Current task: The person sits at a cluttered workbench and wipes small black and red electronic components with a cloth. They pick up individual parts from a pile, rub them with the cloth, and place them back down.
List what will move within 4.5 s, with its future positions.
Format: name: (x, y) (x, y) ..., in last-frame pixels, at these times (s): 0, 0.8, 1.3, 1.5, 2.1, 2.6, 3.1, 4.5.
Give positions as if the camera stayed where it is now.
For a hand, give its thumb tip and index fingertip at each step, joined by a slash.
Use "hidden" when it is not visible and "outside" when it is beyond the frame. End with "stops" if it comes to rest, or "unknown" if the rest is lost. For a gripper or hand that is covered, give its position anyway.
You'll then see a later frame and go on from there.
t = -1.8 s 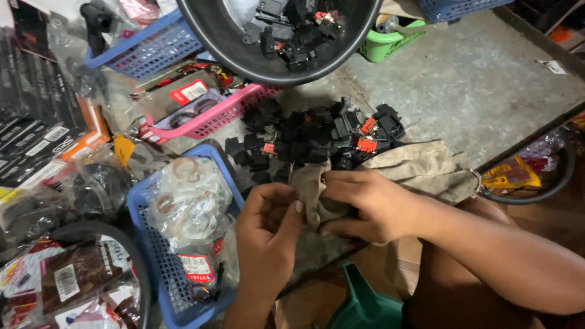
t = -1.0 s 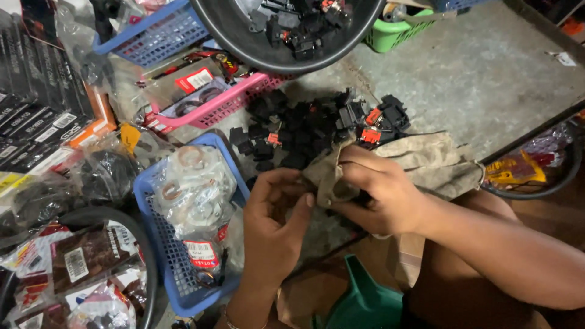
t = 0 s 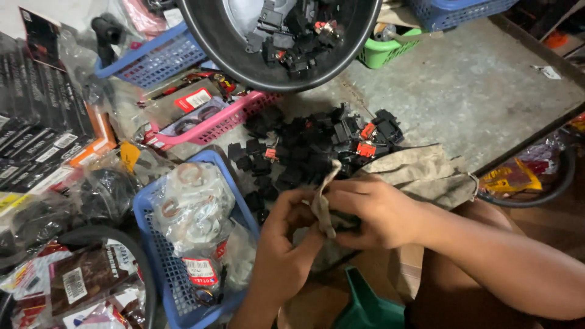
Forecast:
beige wiping cloth: (402, 174) (399, 174) (392, 182) (394, 176) (385, 193) (367, 198) (368, 197) (389, 178)
small black switch: hidden (304, 200) (316, 202) (320, 203) (335, 206) (331, 198) (331, 205) (323, 216)
left hand: (322, 232)/(317, 199) (303, 216)/(294, 190) (321, 230)/(326, 214) (322, 229)/(326, 207) (326, 231)/(325, 209) (321, 225)/(313, 203) (316, 224)/(311, 208) (323, 230)/(316, 211)
right hand: (336, 236)/(323, 210) (340, 207)/(321, 181) (335, 232)/(311, 210) (338, 233)/(319, 215) (347, 194)/(337, 191) (348, 193)/(353, 185) (351, 200)/(351, 183) (350, 225)/(331, 199)

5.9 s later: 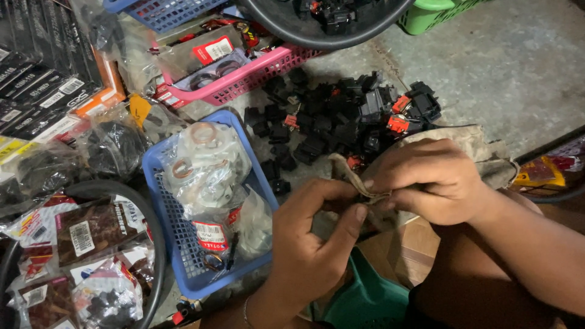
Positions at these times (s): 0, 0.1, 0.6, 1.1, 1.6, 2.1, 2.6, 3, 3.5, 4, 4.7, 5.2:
beige wiping cloth: (439, 151) (439, 149) (397, 174) (448, 157) (443, 155) (418, 179) (433, 159) (491, 121) (451, 140) (518, 134) (512, 140) (493, 139)
small black switch: hidden hidden (358, 191) (356, 191) (339, 175) (398, 141) (460, 105) hidden hidden hidden hidden hidden
black switch with red button: hidden hidden hidden hidden hidden (342, 193) (348, 189) (350, 187) (372, 191) (348, 190) hidden hidden
left hand: (361, 212)/(357, 198) (361, 211)/(355, 198) (350, 207)/(345, 191) (345, 208)/(349, 181) (337, 198)/(325, 182) (318, 192)/(317, 178) (340, 214)/(340, 194) (331, 205)/(332, 197) (364, 211)/(373, 181) (337, 190)/(349, 203) (317, 211)/(317, 199) (352, 225)/(363, 204)
right hand: (389, 198)/(380, 189) (388, 197)/(382, 189) (396, 192)/(391, 169) (362, 202)/(382, 192) (372, 206)/(361, 183) (439, 140)/(439, 114) (481, 105)/(443, 60) outside/(561, 30) (466, 123)/(459, 100) (457, 180)/(430, 146) (420, 195)/(403, 169) (426, 198)/(393, 182)

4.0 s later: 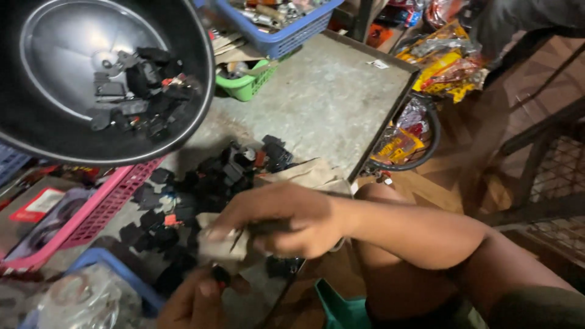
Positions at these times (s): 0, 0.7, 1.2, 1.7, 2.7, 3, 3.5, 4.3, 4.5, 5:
beige wiping cloth: (283, 187) (289, 189) (274, 196) (236, 224) (239, 229) (243, 223) (243, 228) (242, 249) (248, 234) (247, 234)
black switch with red button: (220, 277) hidden hidden (240, 290) (231, 299) (223, 294) (217, 301) (203, 295) (198, 292) hidden
left hand: (206, 286)/(233, 284) (230, 294)/(223, 282) (241, 307)/(244, 279) (230, 299)/(242, 285) (236, 318)/(239, 297) (223, 315)/(222, 291) (216, 322)/(219, 294) (204, 312)/(206, 285) (207, 314)/(196, 289) (177, 318)/(174, 294)
right hand: (263, 245)/(220, 234) (242, 275)/(208, 266) (245, 276)/(214, 276) (234, 270)/(239, 266) (240, 287)/(214, 303) (238, 279)/(230, 288) (242, 282)/(227, 279) (233, 259)/(239, 261) (242, 269)/(213, 267) (271, 299)/(262, 311)

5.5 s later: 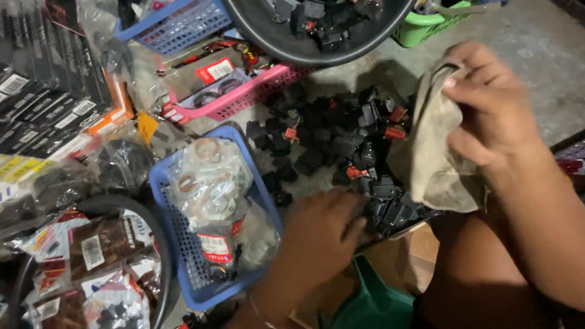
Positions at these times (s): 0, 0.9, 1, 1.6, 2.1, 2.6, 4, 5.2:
beige wiping cloth: (436, 146) (495, 100) (493, 100) (468, 111) (461, 142) (481, 147) (407, 175) (423, 163)
small black switch: hidden (353, 201) (353, 201) (363, 200) (332, 191) (336, 188) (368, 179) (364, 178)
left hand: (360, 225)/(361, 201) (358, 230)/(362, 215) (358, 231)/(360, 216) (360, 217)/(360, 188) (327, 208)/(323, 199) (334, 202)/(329, 186) (348, 196)/(348, 179) (359, 202)/(356, 175)
right hand: (446, 88)/(450, 69) (559, 38)/(525, 33) (557, 38)/(519, 29) (502, 69)/(478, 59) (412, 200)/(375, 165) (417, 195)/(388, 170) (428, 158)/(380, 143) (380, 182)/(382, 161)

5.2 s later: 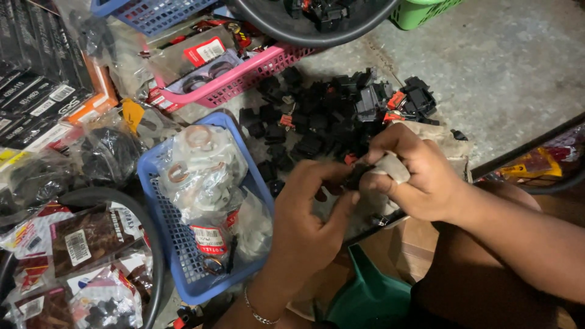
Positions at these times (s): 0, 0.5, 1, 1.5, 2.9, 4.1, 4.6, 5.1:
beige wiping cloth: (416, 160) (391, 181) (404, 157) (413, 147) (423, 156) (466, 127) (502, 95) (532, 67)
small black switch: (356, 175) (346, 180) (349, 182) (360, 189) hidden hidden hidden hidden
left hand: (351, 200)/(349, 172) (337, 194)/(342, 172) (338, 191)/(340, 163) (353, 205)/(352, 176) (333, 206)/(329, 170) (360, 170)/(365, 147) (357, 163)/(360, 160) (356, 169)/(356, 177)
right hand: (373, 178)/(374, 157) (397, 155)/(382, 160) (375, 191)/(374, 175) (382, 193)/(388, 183) (367, 218)/(342, 174) (502, 57)/(530, 16) unknown

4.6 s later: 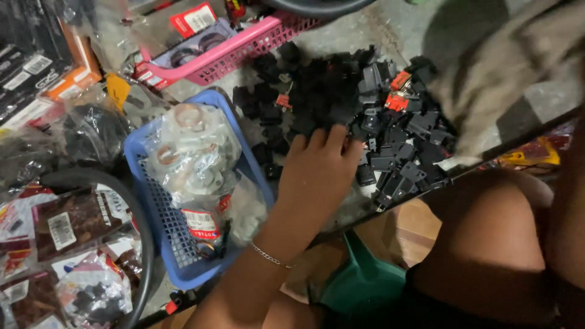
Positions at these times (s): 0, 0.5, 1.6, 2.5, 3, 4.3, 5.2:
beige wiping cloth: (491, 76) (523, 47) (387, 101) (378, 120) (385, 110) (355, 125) (399, 116)
red toggle switch: hidden hidden (347, 133) (357, 167) (345, 151) (329, 156) (351, 172)
left hand: (343, 148)/(345, 145) (341, 154)/(341, 162) (323, 155)/(318, 144) (346, 177)/(345, 161) (335, 176)/(323, 159) (324, 164)/(329, 143) (341, 182)/(344, 147)

